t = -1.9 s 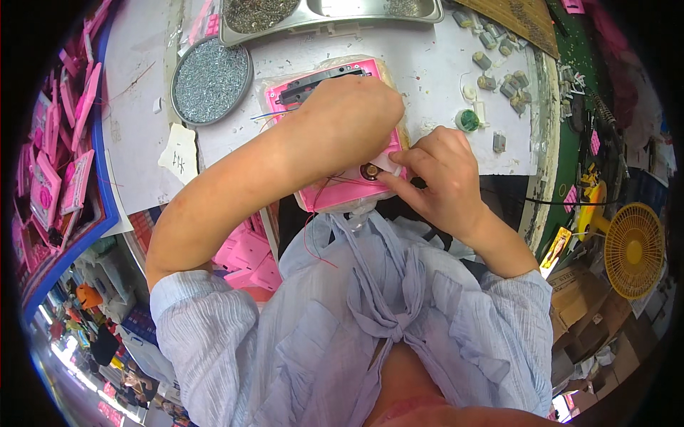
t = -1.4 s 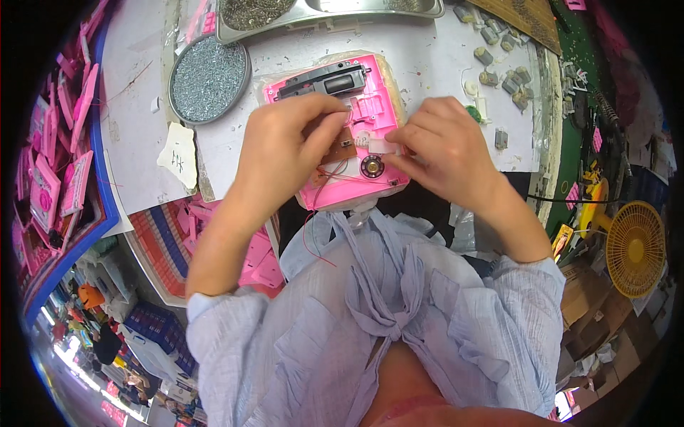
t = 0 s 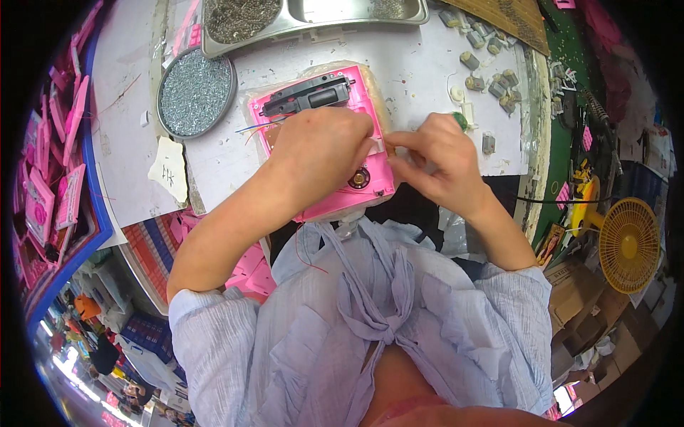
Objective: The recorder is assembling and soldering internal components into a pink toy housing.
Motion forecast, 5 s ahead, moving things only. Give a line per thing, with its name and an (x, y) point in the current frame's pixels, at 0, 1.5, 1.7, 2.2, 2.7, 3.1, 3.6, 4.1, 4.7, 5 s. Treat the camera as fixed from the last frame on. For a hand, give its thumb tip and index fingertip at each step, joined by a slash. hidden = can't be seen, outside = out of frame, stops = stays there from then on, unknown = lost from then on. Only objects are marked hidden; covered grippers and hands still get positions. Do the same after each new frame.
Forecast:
small grey metal motor: hidden (427, 152) (462, 168) (451, 173) (452, 163) (500, 138) (462, 124) (396, 166) (387, 170) (387, 168)
left hand: (363, 143)/(359, 135) (425, 161)/(421, 155) (439, 8)/(430, 0) outside outside outside (369, 151)/(373, 144) (371, 187)/(367, 161) (371, 189)/(361, 160) (361, 189)/(364, 179)
right hand: (393, 160)/(392, 145) (444, 167)/(443, 152) (479, 183)/(477, 167) (461, 189)/(453, 161) (459, 187)/(456, 145) (490, 154)/(502, 123) (466, 131)/(460, 105) (401, 189)/(386, 144) (388, 190)/(377, 143) (382, 186)/(366, 142)

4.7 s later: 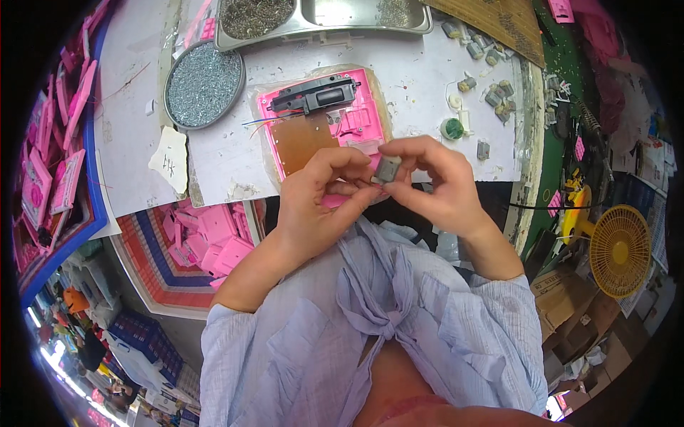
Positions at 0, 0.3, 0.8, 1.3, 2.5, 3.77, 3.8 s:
small grey metal motor: (387, 169) (387, 166) (368, 184) (377, 169) (362, 120) hidden hidden
left hand: (370, 186)/(362, 158) (361, 186)/(365, 175) (350, 187)/(347, 178) (348, 174)/(336, 158) (340, 175)/(345, 163) (295, 152)/(285, 149) (294, 152)/(285, 150)
right hand: (387, 188)/(378, 142) (381, 184)/(368, 141) (377, 198)/(372, 181) (387, 184)/(383, 164) (369, 128)/(367, 110) (326, 129)/(318, 122) (328, 130)/(321, 122)

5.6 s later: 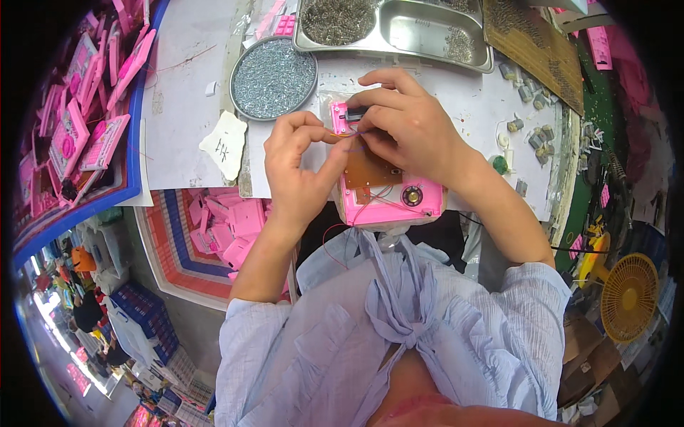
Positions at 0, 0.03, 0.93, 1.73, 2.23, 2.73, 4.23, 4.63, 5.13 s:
black soldering iron: hidden hidden hidden hidden (619, 189) (521, 164) (491, 205) (489, 204) (495, 205)
left hand: (337, 146)/(329, 136) (340, 144)/(331, 135) (342, 179)/(344, 158) (400, 146)/(402, 137) (403, 144)/(405, 136) (399, 145)/(399, 139) (404, 154)/(405, 145) stops
right hand: (371, 133)/(370, 125) (370, 133)/(370, 125) (409, 154)/(407, 143) (516, 166)/(527, 157) (627, 206)/(627, 201) (507, 182)/(515, 150) (483, 209)/(486, 192) (480, 208)/(484, 192) (483, 212)/(492, 193)

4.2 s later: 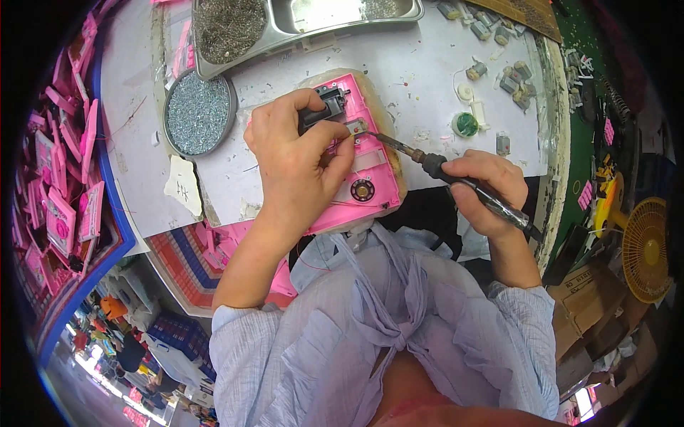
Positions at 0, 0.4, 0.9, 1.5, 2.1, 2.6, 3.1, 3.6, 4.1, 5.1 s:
black soldering iron: (457, 179) (454, 180) (461, 180) (458, 175) (451, 170) (446, 172) (458, 170) (469, 169) (468, 163) (323, 99)
left hand: (344, 145)/(339, 136) (343, 143)/(338, 134) (346, 144)/(339, 135) (347, 138)/(341, 130) (349, 136)/(341, 128) (349, 136)/(341, 128) (348, 136)/(342, 126) (327, 152)/(310, 125) (269, 158)/(263, 149) (302, 140)/(302, 136)
right hand: (448, 187)/(447, 166) (444, 187)/(443, 166) (450, 189)/(453, 167) (448, 183)/(449, 159) (441, 177)/(441, 156) (435, 181)/(436, 162) (448, 177)/(449, 157) (460, 175)/(462, 153) (460, 175)/(464, 149) (316, 126)/(281, 82)

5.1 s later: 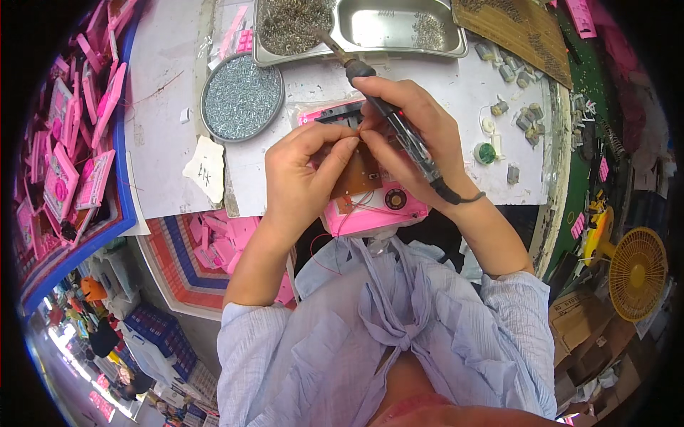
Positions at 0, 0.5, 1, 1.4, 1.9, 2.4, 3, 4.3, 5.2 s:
black soldering iron: (387, 109) (463, 183) (446, 185) (442, 184) (453, 183) (448, 182) (449, 182) (444, 177) (472, 186)
right hand: (370, 132)/(358, 85) (443, 186)/(454, 161) (429, 187)/(432, 166) (426, 184)/(426, 171) (436, 182)/(437, 166) (433, 181)/(431, 166) (435, 181)/(432, 166) (427, 176)/(424, 162) (454, 187)/(462, 167)

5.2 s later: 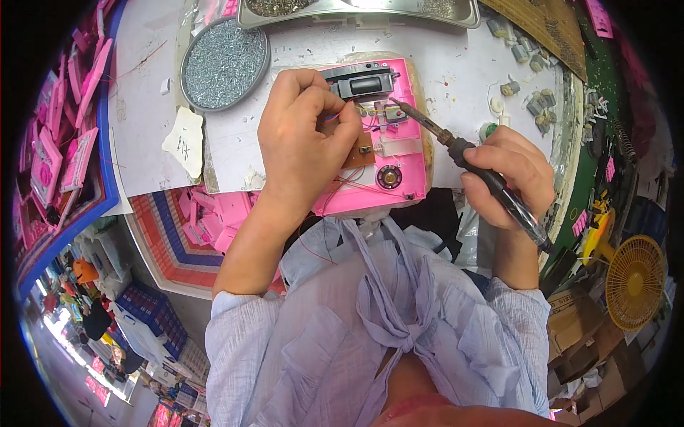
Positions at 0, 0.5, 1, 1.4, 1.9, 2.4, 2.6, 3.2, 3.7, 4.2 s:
black soldering iron: (480, 169) (507, 169) (507, 176) (512, 184) (491, 181) (487, 178) (486, 178) (485, 178) (481, 178) (497, 177)
left hand: (347, 109)/(337, 109) (381, 135)/(381, 126) (378, 161)/(393, 150) (375, 156)/(385, 149) (362, 170)/(370, 158) (362, 170)/(371, 158) (363, 168)/(374, 158) stops
right hand: (458, 168)/(470, 146) (489, 169)/(502, 146) (488, 177)/(503, 155) (492, 188)/(506, 164) (474, 188)/(470, 165) (469, 185)/(463, 164) (469, 187)/(463, 165) (467, 186)/(461, 166) (463, 185)/(455, 166) (484, 188)/(478, 164)

